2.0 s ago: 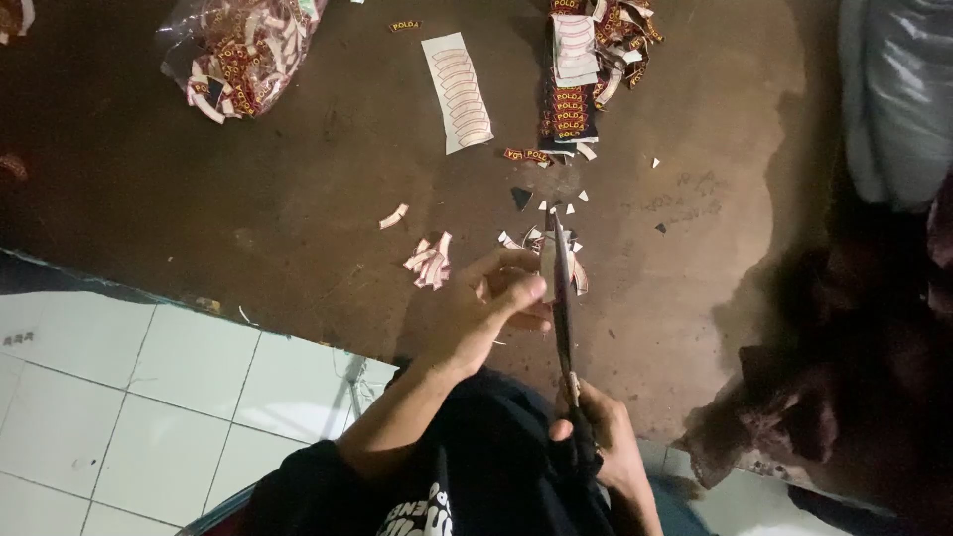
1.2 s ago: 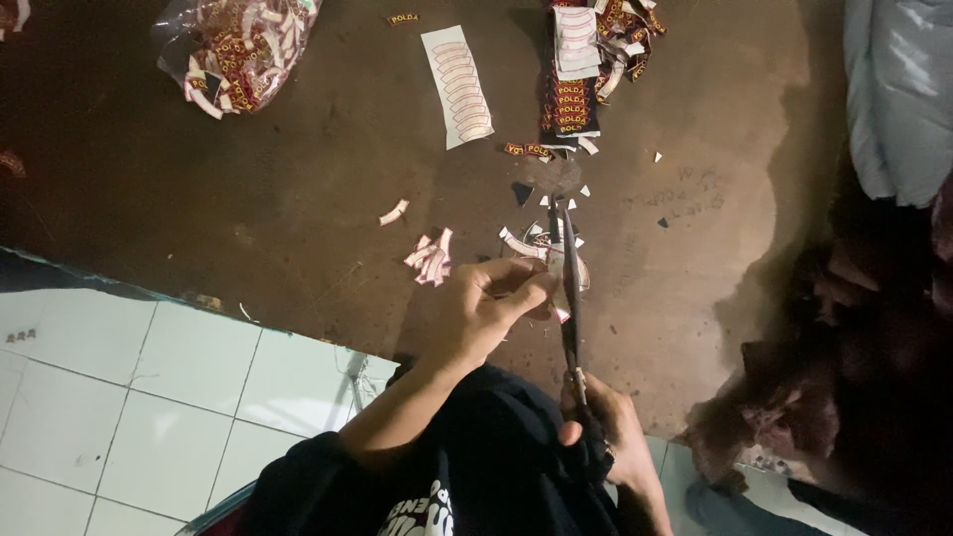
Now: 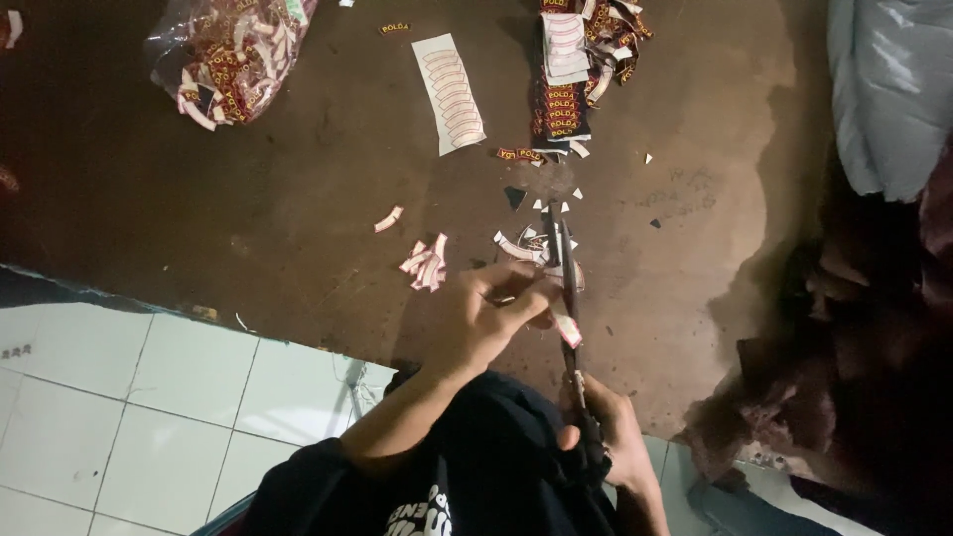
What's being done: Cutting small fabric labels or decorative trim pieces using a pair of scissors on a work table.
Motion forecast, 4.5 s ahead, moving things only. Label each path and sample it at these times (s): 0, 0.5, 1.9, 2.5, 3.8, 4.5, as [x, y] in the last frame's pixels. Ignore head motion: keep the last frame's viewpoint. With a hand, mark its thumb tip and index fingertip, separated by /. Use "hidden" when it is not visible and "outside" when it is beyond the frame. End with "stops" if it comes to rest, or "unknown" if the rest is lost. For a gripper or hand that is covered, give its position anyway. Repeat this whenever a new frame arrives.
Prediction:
large black-handled scissors: [575, 366] [578, 366] [577, 381] [574, 370] [582, 362] [593, 359]
curved fabric label: [564, 322] [566, 321] [549, 283] [549, 285] [551, 278] [543, 251]
left hand: [555, 287]/[565, 285] [557, 285]/[570, 279] [548, 278]/[558, 277] [551, 277]/[560, 282] [552, 274]/[561, 281] [547, 265]/[550, 234]
right hand: [563, 423]/[575, 421] [563, 418]/[584, 419] [581, 449]/[583, 440] [569, 429]/[584, 429] [573, 407]/[583, 420] [574, 393]/[583, 414]

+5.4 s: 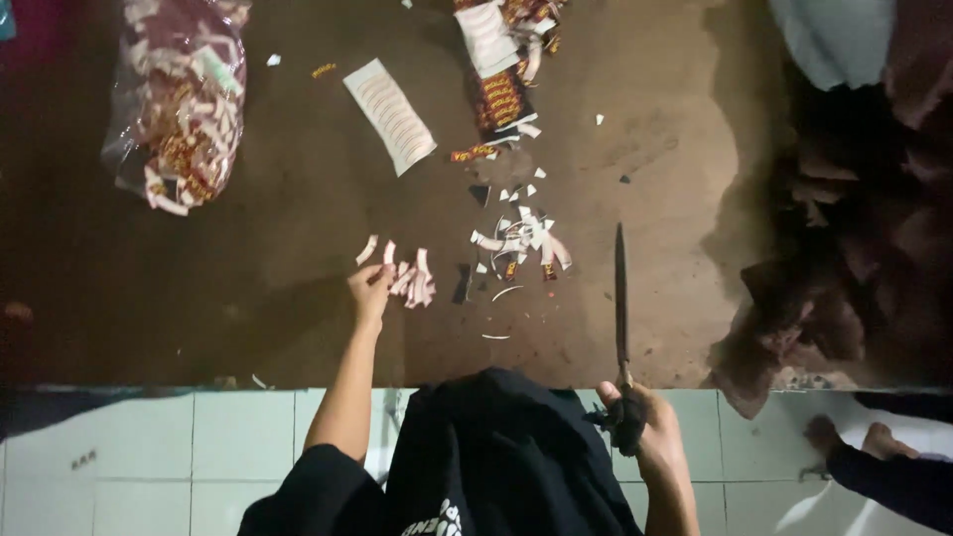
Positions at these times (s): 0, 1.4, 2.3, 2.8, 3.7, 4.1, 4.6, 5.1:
large black-handled scissors: [624, 366] [653, 375] [640, 416] [623, 422] [616, 394] [599, 417] [585, 419] [571, 414]
curved fabric label with yellow lettering: [488, 243] [556, 289] [588, 392] [564, 416] [541, 359] [524, 343] [502, 353] [488, 344]
left hand: [391, 266]/[393, 268] [554, 286]/[554, 281] [584, 356]/[588, 351] [579, 367]/[576, 371] [541, 337]/[527, 317] [527, 334]/[511, 335] [524, 354]/[510, 326] [511, 348]/[495, 323]
right hand: [603, 382]/[610, 411] [651, 420]/[657, 431] [668, 484]/[655, 465] [653, 495]/[647, 474] [617, 450]/[638, 456] [609, 484]/[599, 463] [593, 484]/[606, 470] [577, 478]/[567, 448]

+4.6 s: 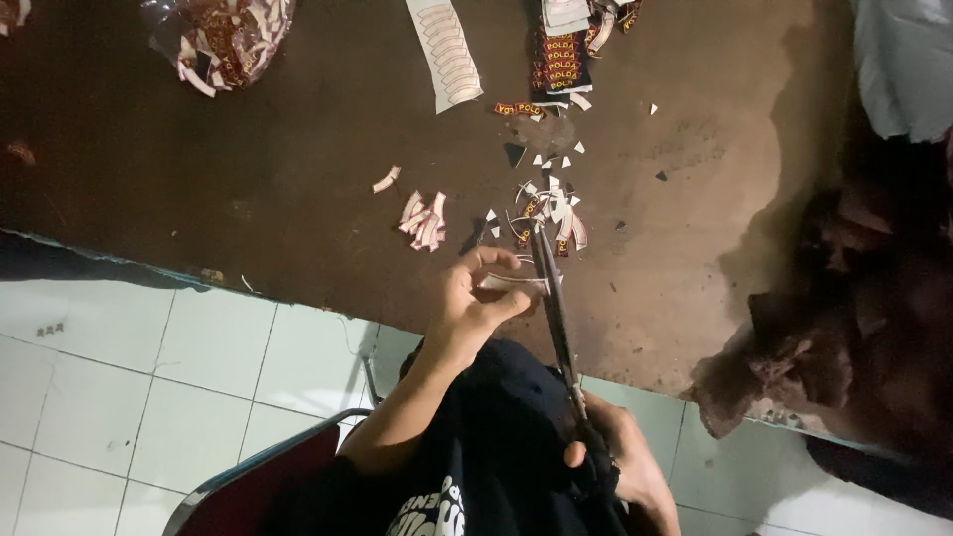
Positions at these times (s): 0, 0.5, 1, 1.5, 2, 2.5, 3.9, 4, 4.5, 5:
large black-handled scissors: [570, 381] [558, 372] [551, 366] [553, 359] [567, 351] [554, 353] [544, 350] [543, 350] [547, 344] [554, 345]
curved fabric label with yellow lettering: [514, 283] [502, 274] [498, 267] [496, 259] [495, 241] [493, 227] [509, 237] [510, 237] [524, 246] [538, 262]
left hand: [530, 298]/[522, 268] [517, 291]/[507, 264] [513, 282]/[501, 259] [516, 272]/[502, 256] [502, 257]/[473, 230] [495, 247]/[496, 232] [507, 249]/[482, 237] [504, 255]/[479, 237] [521, 265]/[496, 258] [532, 264]/[542, 265]
right hand: [566, 441]/[577, 436] [553, 429]/[543, 407] [545, 419]/[552, 419] [536, 404]/[544, 405] [552, 388]/[561, 408] [542, 395]/[541, 410] [529, 395]/[548, 406] [528, 394]/[550, 405] [527, 388]/[553, 398] [539, 395]/[555, 394]

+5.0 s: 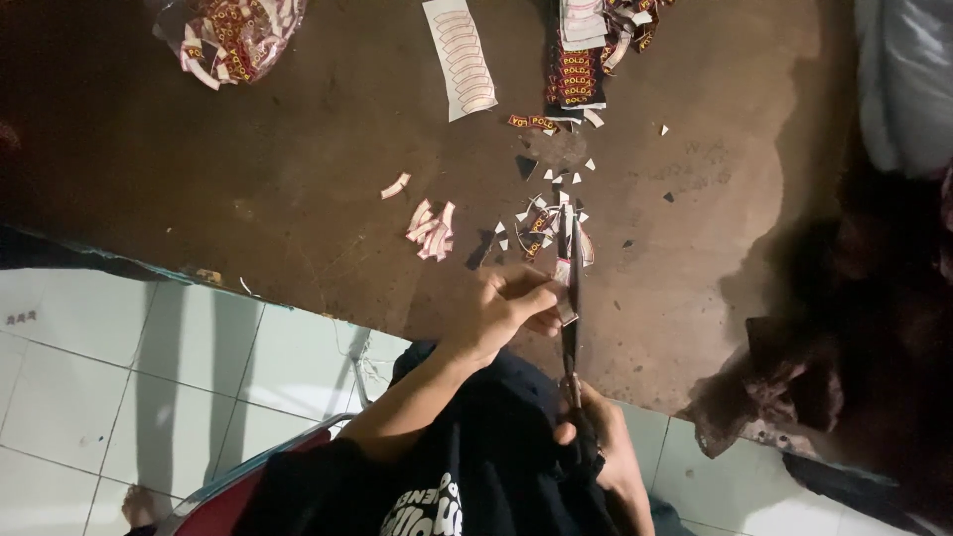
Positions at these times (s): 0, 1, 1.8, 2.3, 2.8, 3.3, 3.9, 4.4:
large black-handled scissors: [572, 372] [574, 369] [597, 361] [591, 377] [580, 369] stops
curved fabric label with yellow lettering: [564, 292] [558, 291] [453, 231] stops
curved fabric label with yellow lettering: [532, 247] [532, 247] [532, 247] [558, 250] [532, 254] [538, 227] [528, 248] [533, 269]
left hand: [556, 292]/[565, 293] [558, 290]/[562, 302] [527, 257]/[524, 262] [542, 261]/[540, 257] [510, 220]/[538, 266] [530, 248]/[524, 242] [541, 254]/[535, 241] [546, 263]/[549, 253]
right hand: [560, 425]/[570, 420] [545, 402]/[569, 416] [577, 386]/[573, 404] [565, 409]/[569, 402] [560, 399]/[556, 395] [569, 413]/[557, 407] [561, 409]/[555, 411] [568, 411]/[555, 401]

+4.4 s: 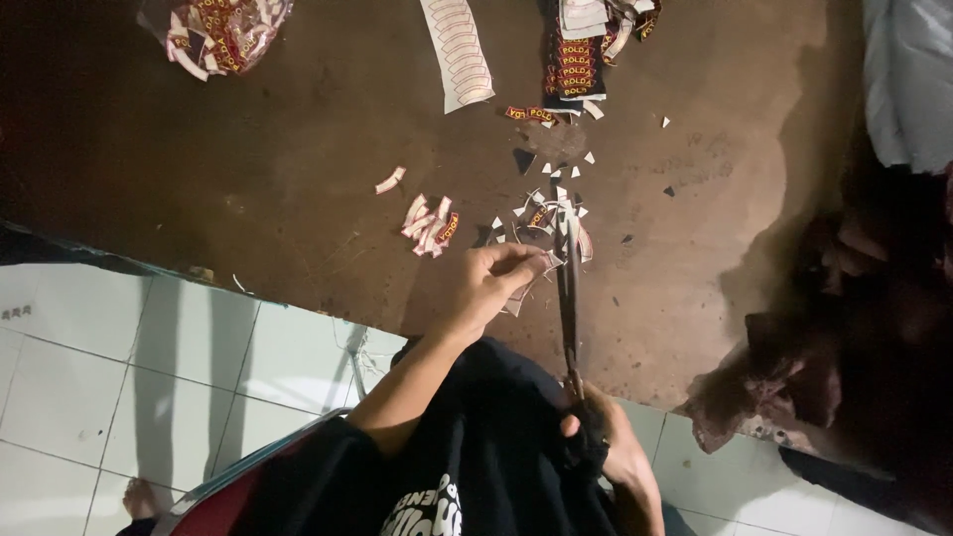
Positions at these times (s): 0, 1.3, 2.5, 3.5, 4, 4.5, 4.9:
large black-handled scissors: [573, 368] [570, 368] [592, 365] [561, 361] [562, 361] [564, 359] [572, 362]
curved fabric label with yellow lettering: [530, 280] [527, 289] [536, 258] [522, 254] stops
left hand: [545, 263]/[548, 253] [549, 269]/[551, 269] [531, 265]/[529, 244] [524, 262]/[502, 256] [527, 263]/[508, 258] [527, 263]/[506, 257] [521, 252]/[510, 213]
right hand: [566, 415]/[554, 402] [566, 417]/[570, 422] [592, 421]/[572, 406] [554, 406]/[557, 410] [555, 406]/[540, 393] [553, 396]/[555, 407] [567, 411]/[565, 411]

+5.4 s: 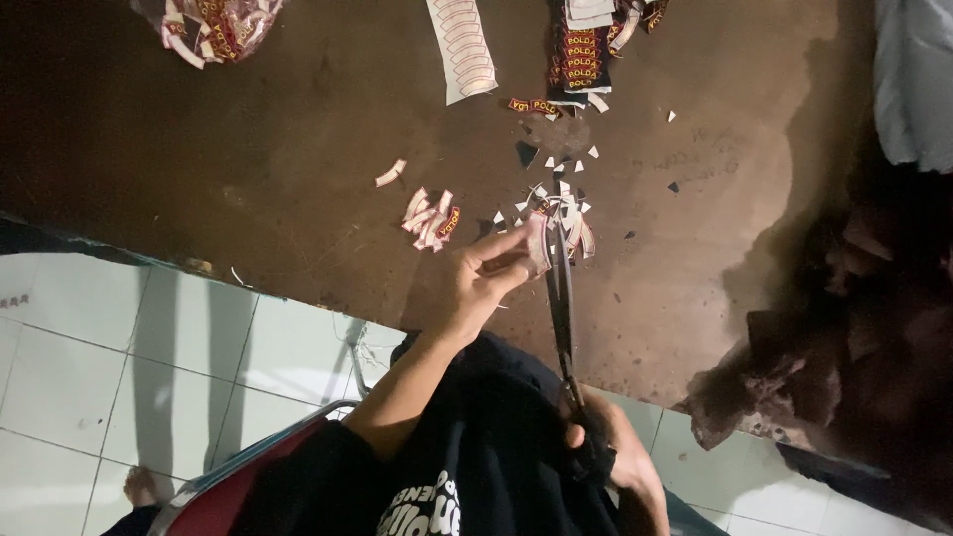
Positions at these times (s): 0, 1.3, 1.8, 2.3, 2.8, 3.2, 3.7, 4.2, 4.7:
large black-handled scissors: [567, 372] [565, 361] [566, 355] [568, 355] stops
curved fabric label with yellow lettering: [538, 244] [543, 243] [546, 249] [551, 254] [554, 264] [556, 266] [555, 267] [560, 279] [567, 284]
left hand: [533, 268]/[531, 225] [529, 266]/[504, 220] [536, 269]/[515, 228] [542, 265]/[549, 258] [545, 267]/[555, 257] [548, 269]/[557, 263] [547, 270]/[555, 267] [553, 270]/[562, 271] [553, 268]/[561, 260]
right hand: [571, 422]/[559, 416] [557, 404]/[570, 417] [554, 400]/[565, 405] [552, 398]/[570, 408] [553, 394]/[572, 405] [555, 399]/[573, 401] [563, 407]/[573, 408] [553, 392]/[571, 399] [562, 407]/[576, 403]

